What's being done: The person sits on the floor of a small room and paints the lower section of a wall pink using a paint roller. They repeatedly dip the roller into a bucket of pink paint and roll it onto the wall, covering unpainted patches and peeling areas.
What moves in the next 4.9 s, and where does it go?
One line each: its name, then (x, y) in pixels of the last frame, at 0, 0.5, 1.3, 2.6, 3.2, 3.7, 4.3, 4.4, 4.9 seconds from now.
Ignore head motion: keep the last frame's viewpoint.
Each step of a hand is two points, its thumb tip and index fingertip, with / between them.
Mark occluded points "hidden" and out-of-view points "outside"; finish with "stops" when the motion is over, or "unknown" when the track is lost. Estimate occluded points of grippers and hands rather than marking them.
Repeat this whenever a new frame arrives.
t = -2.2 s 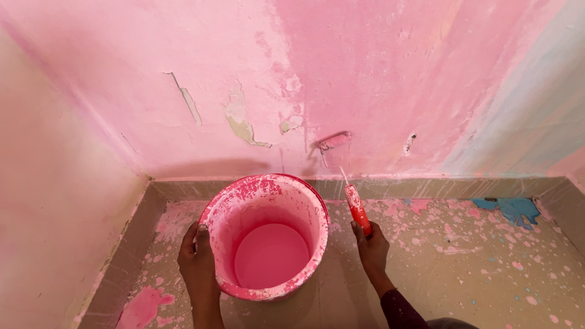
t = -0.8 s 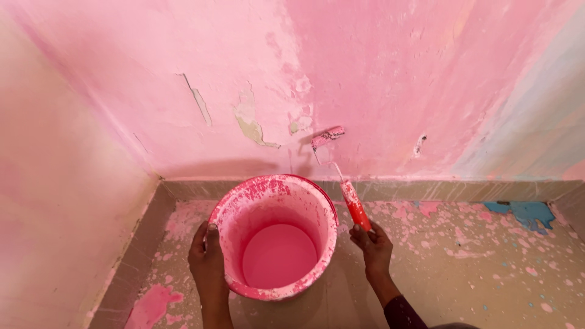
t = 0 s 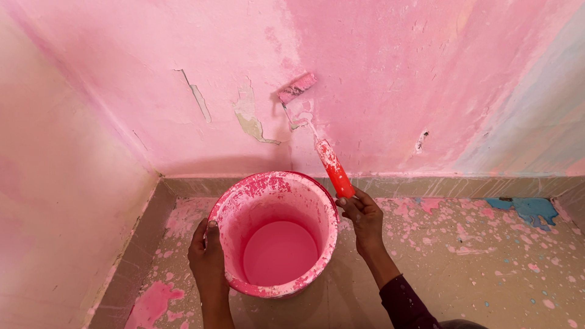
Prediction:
small paint roller with red handle: (323, 146) (342, 177) (345, 186) (272, 226) (282, 212) (333, 187) (340, 156) (326, 131) (328, 85)
left hand: (212, 224)/(209, 220) (212, 224)/(211, 219) (212, 225)/(209, 220) (191, 224)/(211, 219) (194, 224)/(214, 219) (201, 234)/(199, 227) (202, 235)/(210, 225) (201, 234)/(212, 225) (202, 227)/(217, 228)
right hand: (342, 201)/(348, 187) (355, 222)/(359, 212) (362, 217)/(364, 209) (264, 226)/(270, 204) (275, 209)/(286, 189) (383, 183)/(390, 183) (360, 190)/(367, 184) (353, 167)/(359, 160) (355, 130)/(362, 123)

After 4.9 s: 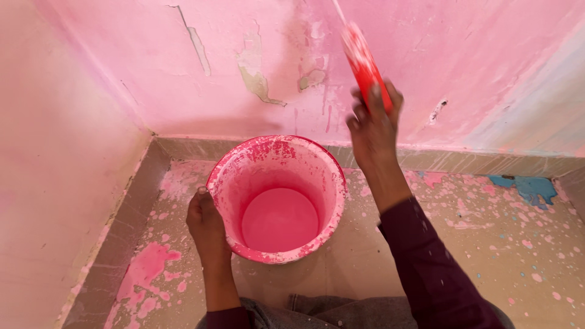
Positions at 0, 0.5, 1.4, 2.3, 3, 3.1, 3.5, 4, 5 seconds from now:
small paint roller with red handle: (351, 35) (386, 149) (381, 141) (361, 119) (359, 131) (351, 110) (330, 85) (327, 73) (328, 63)
left hand: (202, 190)/(218, 192) (204, 190)/(219, 192) (203, 189)/(218, 197) (208, 188)/(205, 191) (244, 188)/(218, 181) (306, 177)/(277, 162) (337, 145)/(331, 140) (336, 137)/(332, 129) (337, 114)/(345, 117)
right hand: (379, 91)/(384, 84) (398, 181)/(401, 180) (393, 171)/(399, 174) (368, 154)/(376, 158) (364, 162)/(362, 164) (359, 148)/(354, 149) (347, 145)/(335, 139) (347, 133)/(334, 131) (349, 126)/(337, 124)

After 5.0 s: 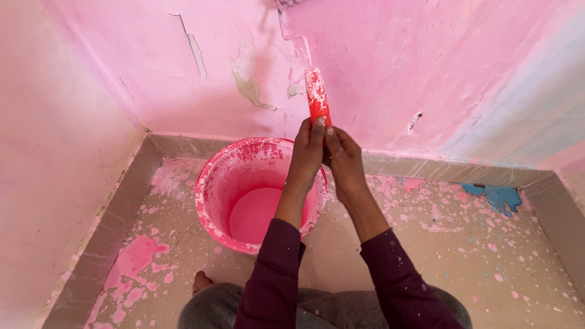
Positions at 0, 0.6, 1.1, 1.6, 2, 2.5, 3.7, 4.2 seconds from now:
small paint roller with red handle: (314, 75) (311, 63) (328, 101) (314, 78) (290, 10) (295, 31) hidden (306, 116)
left hand: (320, 120)/(328, 124) (316, 112)/(322, 116) (332, 139)/(339, 142) (321, 112)/(322, 115) outside/(302, 2) (299, 58)/(300, 55) (330, 3)/(310, 13) (310, 145)/(299, 152)
right hand: (330, 132)/(320, 130) (325, 125)/(317, 121) (341, 161)/(343, 153) (383, 261)/(380, 252) (377, 257)/(373, 253) (375, 255)/(370, 253) stops

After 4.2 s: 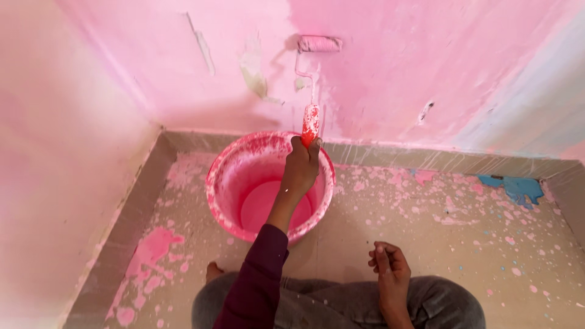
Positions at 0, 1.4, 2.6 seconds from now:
small paint roller with red handle: (312, 109) (315, 68) (306, 32)
left hand: (316, 138)/(306, 145) (320, 99)/(313, 107) (318, 37)/(308, 49)

